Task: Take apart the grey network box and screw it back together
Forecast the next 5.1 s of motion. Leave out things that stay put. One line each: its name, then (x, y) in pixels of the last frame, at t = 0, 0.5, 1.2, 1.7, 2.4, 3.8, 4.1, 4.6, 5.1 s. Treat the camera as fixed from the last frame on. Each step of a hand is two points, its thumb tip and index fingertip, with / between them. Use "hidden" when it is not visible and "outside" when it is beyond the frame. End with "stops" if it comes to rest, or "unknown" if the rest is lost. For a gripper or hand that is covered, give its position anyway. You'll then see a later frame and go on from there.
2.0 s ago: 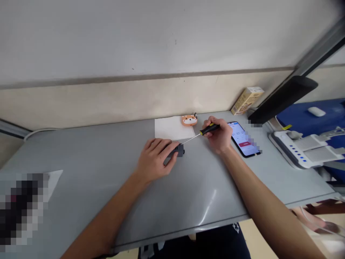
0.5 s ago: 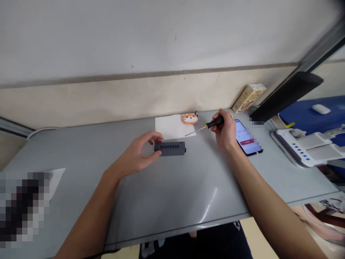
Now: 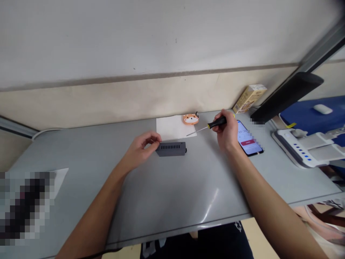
black and yellow screwdriver: (212, 125) (212, 127) (206, 156) (210, 154) (195, 160) (210, 132) stops
grey network box base: (171, 149) (176, 149) (179, 151) stops
small black screw: hidden hidden hidden (170, 170) (170, 170) (170, 170) (159, 137) (159, 136) hidden
left hand: (159, 142)/(159, 144) (167, 151)/(167, 144) (172, 145)/(173, 146) (172, 146)/(173, 147) (168, 147)/(173, 147) (156, 134)/(159, 131) (155, 138)/(161, 137) (158, 136)/(160, 137) (162, 140)/(165, 138)
right hand: (223, 109)/(220, 118) (223, 109)/(218, 120) (193, 153)/(207, 162) (197, 149)/(211, 160) (184, 156)/(185, 167) (220, 119)/(213, 128) (221, 119)/(213, 128) (223, 118)/(216, 127) (225, 118)/(217, 126)

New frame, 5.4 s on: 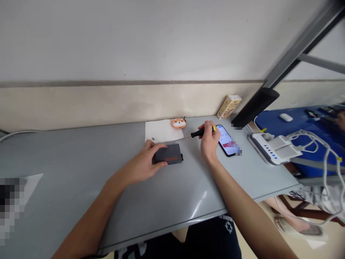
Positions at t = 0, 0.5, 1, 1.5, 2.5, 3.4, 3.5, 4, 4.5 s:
black and yellow screwdriver: (196, 134) (192, 138) (187, 145) (188, 148) (193, 143) (194, 137) (194, 137) (197, 138) (196, 146)
grey network box base: (167, 155) (164, 164) (159, 165) (159, 166) (163, 168) (163, 168) (163, 168) (159, 164) (163, 165)
grey box cover with red lettering: (168, 153) (165, 161) (159, 163) (159, 164) (163, 168) (163, 168) (163, 168) (160, 163) (164, 163)
small black screw: hidden hidden hidden hidden (172, 159) (156, 137) stops
left hand: (165, 162)/(167, 148) (159, 152)/(167, 148) (160, 147)/(165, 149) (163, 150)/(166, 150) (172, 159)/(173, 162) (156, 134)/(157, 136) (155, 134)/(157, 136) (159, 169)/(163, 153) (155, 176)/(161, 154)
right hand: (207, 121)/(200, 130) (200, 124)/(196, 135) (192, 130)/(190, 142) (191, 132)/(190, 144) (198, 127)/(194, 138) (201, 124)/(197, 132) (201, 124)/(197, 132) (204, 122)/(200, 133) (190, 139)/(200, 148)

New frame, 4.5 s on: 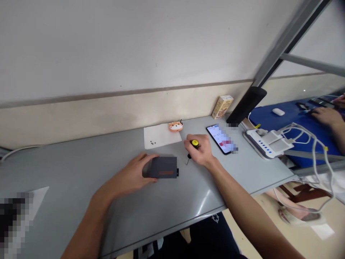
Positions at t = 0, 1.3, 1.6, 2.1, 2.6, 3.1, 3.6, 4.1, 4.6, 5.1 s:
black and yellow screwdriver: (192, 148) (186, 149) (193, 141) (191, 142) (182, 145) (178, 146) (157, 135) (161, 134) stops
grey network box base: (163, 168) (160, 162) (161, 160) (164, 160) (163, 162) (162, 163) (161, 164) (162, 161) stops
grey box cover with red lettering: (164, 167) (176, 154) (184, 151) (183, 152) (182, 155) (192, 148) stops
left hand: (157, 179)/(161, 158) (164, 170)/(162, 146) (161, 168)/(161, 148) (166, 163)/(167, 151) (159, 158)/(160, 160) (153, 152)/(155, 155) stops
right hand: (186, 141)/(197, 149) (177, 144)/(182, 153) (191, 131)/(192, 143) (184, 136)/(186, 146) (183, 135)/(180, 145) (171, 142)/(173, 149) (150, 135)/(153, 129) (164, 121)/(165, 126) (162, 124)/(162, 128) (165, 121)/(162, 126)

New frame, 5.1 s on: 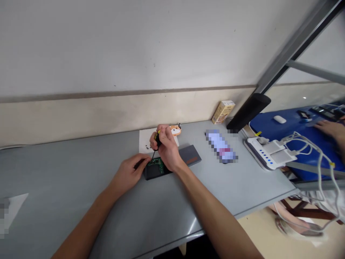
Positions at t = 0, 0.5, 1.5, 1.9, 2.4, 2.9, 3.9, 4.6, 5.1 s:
right hand: (161, 128)/(158, 132) (156, 131)/(153, 140) (160, 130)/(156, 140) stops

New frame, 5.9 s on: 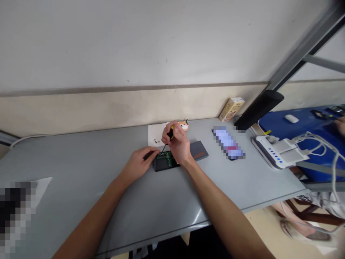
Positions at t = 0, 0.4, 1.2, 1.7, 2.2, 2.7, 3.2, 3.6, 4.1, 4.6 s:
black and yellow screwdriver: (170, 135) (169, 134) (176, 131) (190, 127) (211, 125) (213, 124) (218, 122) (211, 123) (198, 146) (193, 148)
green circuit board: (169, 158) (169, 158) (170, 158) (170, 158) (170, 158) (170, 158) (170, 157) (174, 158) (182, 177) (182, 177)
small black screw: hidden hidden (160, 152) (158, 150) (175, 133) (175, 136) stops
left hand: (158, 153)/(160, 152) (158, 152)/(160, 152) (159, 153)/(159, 153) (156, 151)/(156, 151) (175, 133)/(176, 136) (174, 138)/(174, 135) (173, 165)/(174, 147) (177, 166)/(178, 149) (174, 167)/(178, 158) (152, 158)/(153, 160)
right hand: (173, 124)/(169, 134) (173, 124)/(169, 133) (184, 119)/(178, 129) (206, 112)/(196, 122) (227, 112)/(218, 118) (231, 110)/(220, 117) (230, 108)/(219, 119) (205, 117)/(200, 124) (192, 151)/(191, 147) (186, 151)/(186, 150)

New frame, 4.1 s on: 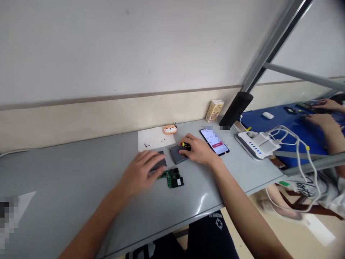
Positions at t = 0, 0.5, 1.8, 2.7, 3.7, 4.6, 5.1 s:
grey network box base: (157, 162) (153, 161) (151, 158) stops
left hand: (163, 167)/(167, 158) (143, 161)/(144, 163) (171, 186)/(175, 173) (139, 155)/(141, 151) (141, 155)/(142, 155) (163, 173)/(164, 170) (168, 179)/(167, 174)
right hand: (181, 151)/(180, 147) (174, 151)/(175, 150) (175, 148)/(175, 147) (178, 146)/(176, 148) stops

